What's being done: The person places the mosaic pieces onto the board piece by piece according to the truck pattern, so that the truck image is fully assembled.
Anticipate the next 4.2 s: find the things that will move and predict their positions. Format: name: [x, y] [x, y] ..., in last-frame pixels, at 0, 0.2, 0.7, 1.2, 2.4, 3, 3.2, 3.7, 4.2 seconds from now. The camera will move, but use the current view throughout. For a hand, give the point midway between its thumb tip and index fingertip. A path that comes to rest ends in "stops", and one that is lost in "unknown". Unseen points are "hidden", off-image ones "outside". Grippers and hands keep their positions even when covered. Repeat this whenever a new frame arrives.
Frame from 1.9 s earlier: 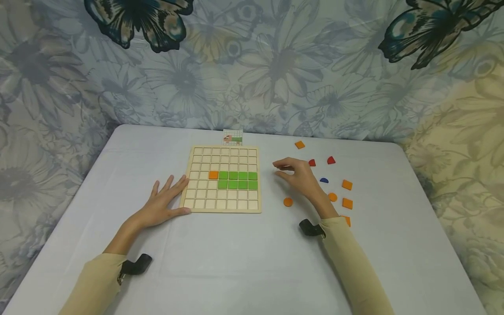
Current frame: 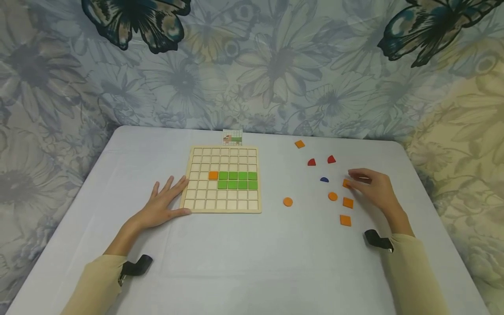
orange square tile: [346, 184] [346, 184] [347, 183] [338, 179] [284, 164] [266, 165] [261, 164] [251, 164] [237, 164]
right hand: [356, 178] [360, 181] [358, 184] [348, 179] [292, 165] [275, 165] [269, 165] [257, 165] [244, 163]

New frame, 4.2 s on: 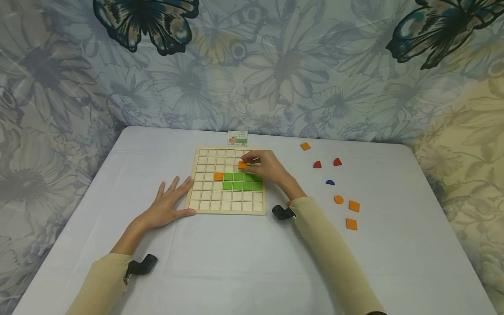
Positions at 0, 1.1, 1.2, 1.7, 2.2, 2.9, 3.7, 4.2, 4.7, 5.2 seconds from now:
orange square tile: [243, 165] [220, 167] stops
right hand: [249, 165] [226, 165] [225, 166] [226, 166] [234, 163] [269, 157] [310, 158] [325, 164] stops

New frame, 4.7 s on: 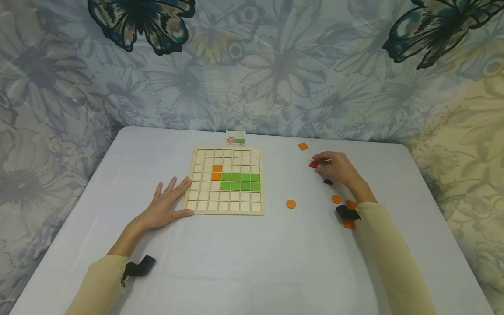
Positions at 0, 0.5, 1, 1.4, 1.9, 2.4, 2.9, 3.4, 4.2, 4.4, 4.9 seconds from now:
red quarter-circle tile: [313, 164] [313, 164] [303, 162] [290, 162] [270, 160] [245, 164] [227, 164] [213, 167] [207, 170] stops
right hand: [322, 165] [321, 163] [311, 161] [299, 161] [277, 159] [252, 164] [234, 165] [220, 166] [212, 169] stops

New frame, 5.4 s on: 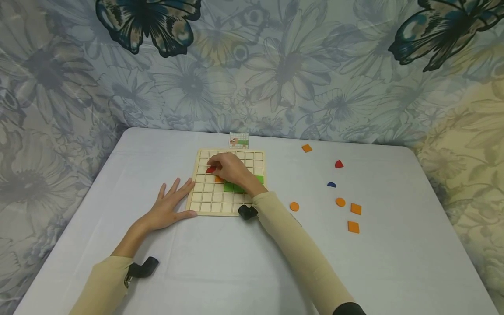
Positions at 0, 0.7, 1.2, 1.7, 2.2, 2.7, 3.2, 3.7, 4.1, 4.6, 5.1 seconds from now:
right hand: [216, 169] [215, 169] [215, 169] [226, 165] [260, 156] [286, 160] [311, 162] [338, 161] [347, 165] stops

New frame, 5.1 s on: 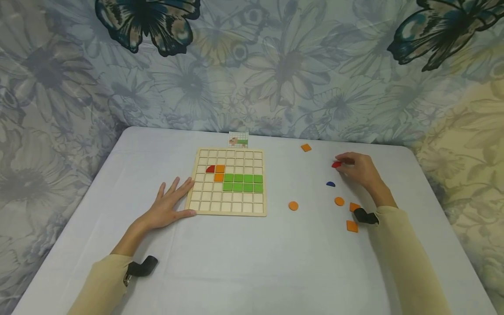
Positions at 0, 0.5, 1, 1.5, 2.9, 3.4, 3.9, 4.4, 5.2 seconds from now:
red quarter-circle tile: [336, 164] [330, 165] [318, 165] [300, 166] [247, 171] [227, 174] [215, 176] [202, 176] [199, 177]
right hand: [345, 164] [339, 165] [327, 165] [308, 166] [252, 170] [231, 174] [219, 177] [206, 175] [203, 177]

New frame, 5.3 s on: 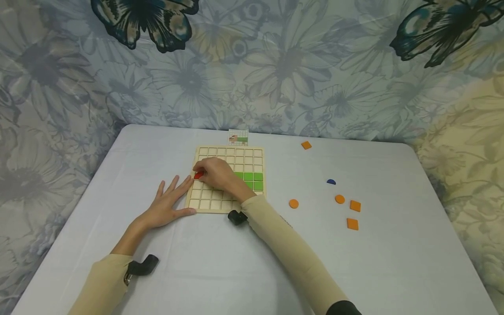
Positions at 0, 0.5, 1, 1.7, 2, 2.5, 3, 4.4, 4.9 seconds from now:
right hand: [202, 175] [203, 175] [207, 173] [225, 173] [238, 175] [263, 179] [292, 177] [369, 202] [367, 206]

